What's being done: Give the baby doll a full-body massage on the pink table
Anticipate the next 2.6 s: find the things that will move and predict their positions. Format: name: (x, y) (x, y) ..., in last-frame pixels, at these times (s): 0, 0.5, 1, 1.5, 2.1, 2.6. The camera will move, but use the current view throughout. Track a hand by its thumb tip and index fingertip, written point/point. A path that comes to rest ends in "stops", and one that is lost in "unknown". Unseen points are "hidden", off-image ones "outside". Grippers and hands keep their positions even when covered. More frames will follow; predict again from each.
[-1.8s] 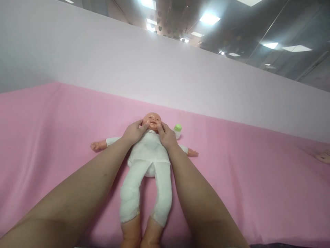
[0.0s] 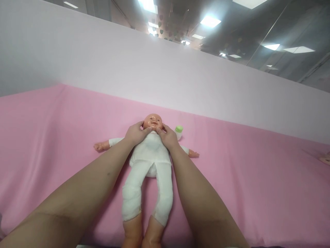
left hand: (152, 129)/(147, 124) (148, 124)/(148, 126) (152, 129)/(148, 126) (149, 125)/(149, 126) (152, 128)/(148, 125) (146, 124)/(148, 126)

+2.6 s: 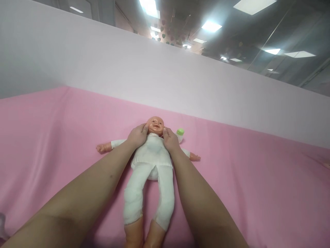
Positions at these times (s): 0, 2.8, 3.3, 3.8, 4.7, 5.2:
right hand: (163, 130)/(162, 129) (167, 131)/(162, 133) (167, 132)/(164, 132) (181, 140)/(180, 128) (136, 160)/(143, 132) (128, 176)/(138, 136)

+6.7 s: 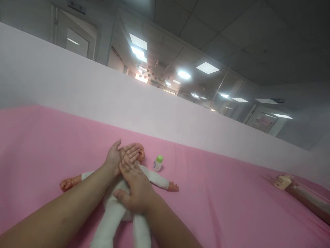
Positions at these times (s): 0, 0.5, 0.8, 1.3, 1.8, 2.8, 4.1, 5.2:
left hand: (123, 141)/(136, 144) (132, 145)/(144, 150) (133, 150)/(137, 152) (126, 171)/(130, 169) (123, 172)/(128, 168) (140, 203)/(146, 192) (124, 168)/(123, 172) (135, 182)/(138, 170)
right hand: (112, 194)/(120, 163) (120, 181)/(129, 157) (123, 181)/(120, 174) (125, 204)/(120, 190) (116, 224)/(115, 191) (149, 183)/(142, 173) (130, 185)/(128, 172) (148, 179)/(144, 181)

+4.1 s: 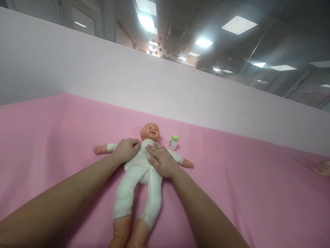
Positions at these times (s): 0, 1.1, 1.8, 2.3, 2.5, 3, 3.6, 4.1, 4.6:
left hand: (141, 145)/(141, 149) (151, 158)/(154, 148) (138, 148)/(139, 147) (139, 148)/(140, 145) (139, 146)/(140, 146) (159, 192)/(169, 175) (137, 143)/(138, 145) (139, 149)/(141, 147) (131, 148)/(134, 144)
right hand: (147, 160)/(145, 149) (164, 156)/(161, 157) (126, 200)/(123, 174) (155, 153)/(154, 144) (164, 152)/(161, 152) (165, 154)/(160, 157) (163, 152)/(158, 148) (129, 194)/(126, 172) (165, 155)/(163, 155)

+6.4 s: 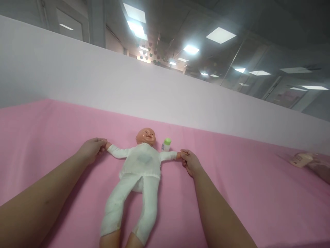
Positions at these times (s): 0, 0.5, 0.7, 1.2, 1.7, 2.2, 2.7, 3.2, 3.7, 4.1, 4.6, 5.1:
right hand: (180, 152)/(182, 151) (181, 149)/(183, 153) (181, 150)/(182, 152) (178, 155)/(178, 152) (179, 151)/(181, 155) (178, 156)/(180, 153) (177, 153)/(180, 157) (179, 154)/(181, 153) (176, 157)/(181, 157) (180, 152)/(179, 155) (177, 158)/(178, 154) (177, 153)/(179, 159)

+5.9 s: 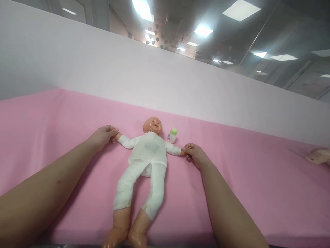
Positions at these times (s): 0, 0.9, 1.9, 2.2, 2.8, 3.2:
right hand: (182, 149)/(186, 150) (184, 149)/(185, 146) (186, 146)/(186, 144) (183, 149)/(185, 144) (181, 147)/(182, 145) (179, 143)/(183, 139)

